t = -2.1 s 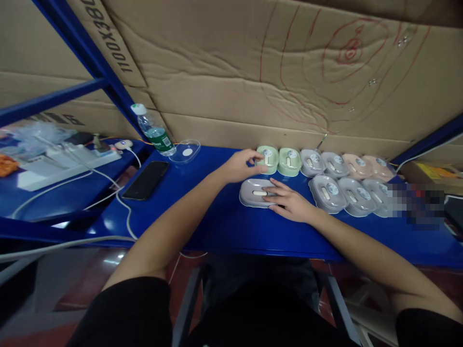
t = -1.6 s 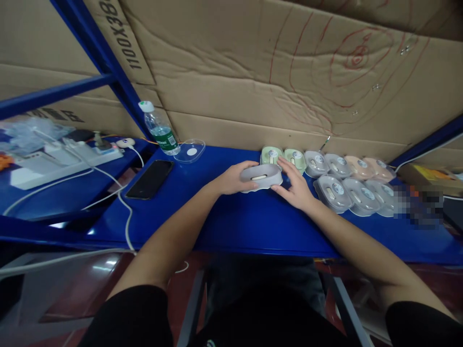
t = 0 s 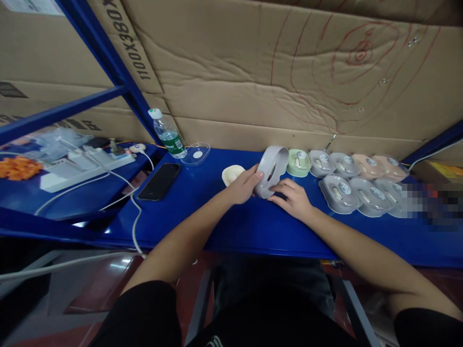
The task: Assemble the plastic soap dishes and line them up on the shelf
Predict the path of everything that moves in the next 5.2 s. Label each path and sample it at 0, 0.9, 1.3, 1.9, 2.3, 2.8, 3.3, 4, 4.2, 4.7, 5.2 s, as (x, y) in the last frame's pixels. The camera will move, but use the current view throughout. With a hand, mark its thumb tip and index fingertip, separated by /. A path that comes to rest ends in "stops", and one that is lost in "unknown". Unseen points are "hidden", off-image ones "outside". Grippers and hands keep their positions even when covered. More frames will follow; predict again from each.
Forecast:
grey slotted soap dish body: (271, 172) (257, 181) (259, 178) (251, 163) (249, 160) (251, 161) (233, 143) (216, 151) (220, 158) (218, 155) (224, 155)
cream soap dish tray: (233, 175) (226, 161) (228, 161) (228, 161) (228, 161) (228, 161) (228, 161) (228, 161) (228, 161) (247, 161) (246, 160)
left hand: (264, 169)/(270, 173) (238, 171)/(238, 166) (266, 190)/(260, 171) (251, 178)/(240, 159) (251, 175)/(241, 158) (249, 174)/(241, 170) (233, 157)/(227, 156) (220, 161)/(208, 159) (223, 170)/(212, 167) (247, 174)/(243, 158) (234, 164)/(219, 157)

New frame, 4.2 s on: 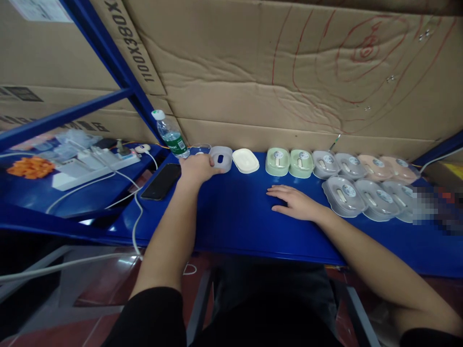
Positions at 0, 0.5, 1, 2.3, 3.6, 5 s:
clear plastic soap dish lid: (344, 195) (344, 195) (344, 195) (345, 199) (288, 186) (290, 170)
grey slotted soap dish body: (343, 198) (343, 198) (343, 198) (344, 204) (288, 190) (286, 190)
left hand: (223, 171)/(213, 167) (248, 175)/(244, 159) (235, 164)/(220, 157) (244, 172)/(240, 167) (271, 197)/(272, 169) (271, 188)/(268, 183)
right hand: (272, 209)/(264, 195) (272, 208)/(263, 195) (272, 209)/(264, 195) (313, 185)/(316, 167) (289, 203)/(289, 167) (309, 168)/(308, 158)

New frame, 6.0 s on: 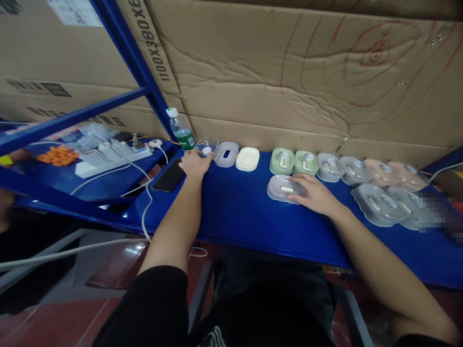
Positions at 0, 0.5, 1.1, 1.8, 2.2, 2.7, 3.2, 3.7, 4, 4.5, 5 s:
grey slotted soap dish body: (287, 189) (286, 188) (283, 189) (282, 184) (284, 179) (260, 140) (225, 148) stops
cream soap dish tray: (287, 190) (287, 189) (283, 191) (279, 198) (279, 198) (279, 198) (279, 195) stops
left hand: (212, 154)/(203, 155) (210, 152)/(202, 153) (277, 203)/(281, 177) (269, 189)/(271, 179) (273, 184)/(272, 168) (255, 166)/(246, 160) (228, 159)/(216, 157) (231, 162)/(220, 160) (230, 161)/(220, 158) (230, 162)/(221, 156) (263, 168)/(258, 161)
right hand: (287, 196)/(287, 180) (286, 205)/(285, 181) (283, 196)/(284, 185) (290, 194)/(289, 174) (301, 181)/(301, 170) (303, 177)/(297, 166) (282, 205)/(279, 189) (282, 212)/(278, 185) (282, 213)/(277, 186) (283, 216)/(278, 186) (282, 207)/(276, 186)

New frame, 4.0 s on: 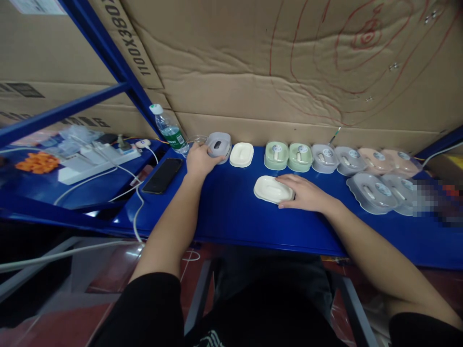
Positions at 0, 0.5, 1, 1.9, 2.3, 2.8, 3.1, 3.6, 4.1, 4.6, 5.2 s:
cream soap dish tray: (273, 190) (274, 189) (271, 190) (249, 145) (242, 145) (244, 149) (246, 153) (243, 153) stops
clear plastic soap dish lid: (372, 192) (372, 192) (372, 192) (372, 192) (372, 192) (372, 192) (372, 192) (372, 192) (367, 194) (352, 191) (298, 186)
grey slotted soap dish body: (370, 195) (370, 195) (370, 195) (370, 195) (370, 195) (370, 195) (370, 195) (370, 195) (365, 199) (352, 197) (297, 190)
left hand: (223, 158)/(212, 156) (223, 159)/(213, 153) (256, 163)/(251, 156) (241, 152)/(238, 150) (232, 151)/(232, 142) (247, 170)/(238, 149) (248, 168)/(239, 151) (244, 166)/(234, 155) (242, 164)/(236, 154) (241, 164)/(238, 154) (256, 170)/(255, 160)
right hand: (278, 208)/(272, 181) (280, 211)/(273, 181) (278, 202)/(270, 181) (285, 177)/(289, 157) (283, 182)/(281, 172) (285, 182)/(281, 176) (285, 182)/(281, 177) (287, 181)/(283, 176) (326, 171)/(336, 151) (324, 175)/(332, 156) (293, 199)/(288, 171)

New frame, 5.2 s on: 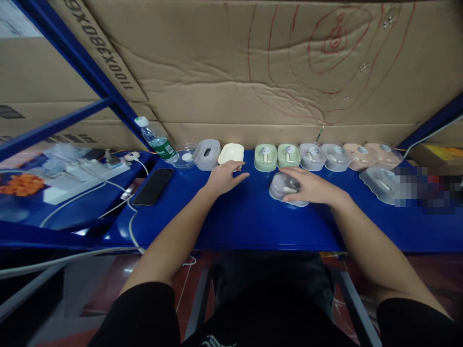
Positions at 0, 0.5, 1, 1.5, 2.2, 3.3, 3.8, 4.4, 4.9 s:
clear plastic soap dish lid: (287, 185) (264, 183) (244, 162) (181, 149) (183, 155) (178, 156) stops
grey slotted soap dish body: (287, 190) (266, 189) (265, 190) (265, 190) (265, 189) (264, 188) (264, 180) (264, 181) (269, 171)
cream soap dish tray: hidden hidden (265, 191) (265, 191) (265, 190) (263, 188) (260, 180) (259, 194) (259, 194)
left hand: (247, 174)/(244, 164) (261, 196)/(261, 169) (226, 156)/(230, 155) (162, 154)/(163, 156) (166, 153)/(166, 158) (232, 160)/(224, 152) (260, 197)/(261, 170) (257, 198)/(259, 168) (258, 183)/(255, 158)
right hand: (284, 199)/(277, 172) (271, 201)/(266, 169) (276, 183)/(280, 161) (274, 188)/(271, 175) (271, 206)/(265, 182) (268, 205)/(263, 177) (267, 197)/(266, 173) (267, 191)/(269, 177) (288, 167)/(286, 160)

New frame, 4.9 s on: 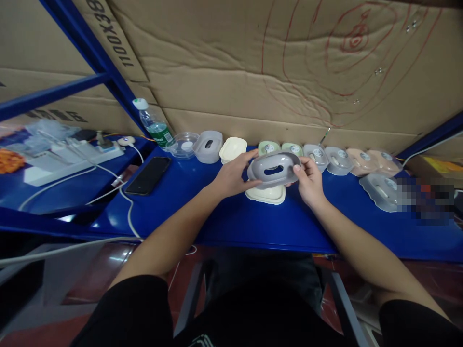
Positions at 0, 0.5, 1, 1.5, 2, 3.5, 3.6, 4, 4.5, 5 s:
grey slotted soap dish body: (273, 170) (218, 126) (208, 139) stops
cream soap dish tray: (265, 194) (265, 194) (267, 188) (263, 192) (267, 170) (234, 147) stops
grey soap dish with clear lid: (383, 192) (383, 192) (383, 192) (383, 192) (383, 192) (375, 190) (372, 190) (361, 191) (339, 192) (304, 187)
left hand: (261, 181)/(260, 155) (221, 144)/(207, 139) (213, 150)/(200, 140) (215, 151)/(201, 136) (257, 182)/(258, 171) (238, 162)/(243, 151) (239, 163)/(244, 151) (243, 164)/(243, 152) (247, 168)/(246, 155) (256, 174)/(253, 156)
right hand: (293, 167)/(291, 161) (276, 185)/(275, 171) (270, 200)/(265, 184) (277, 207)/(266, 188) (282, 183)/(281, 179) (359, 156)/(375, 152) unknown

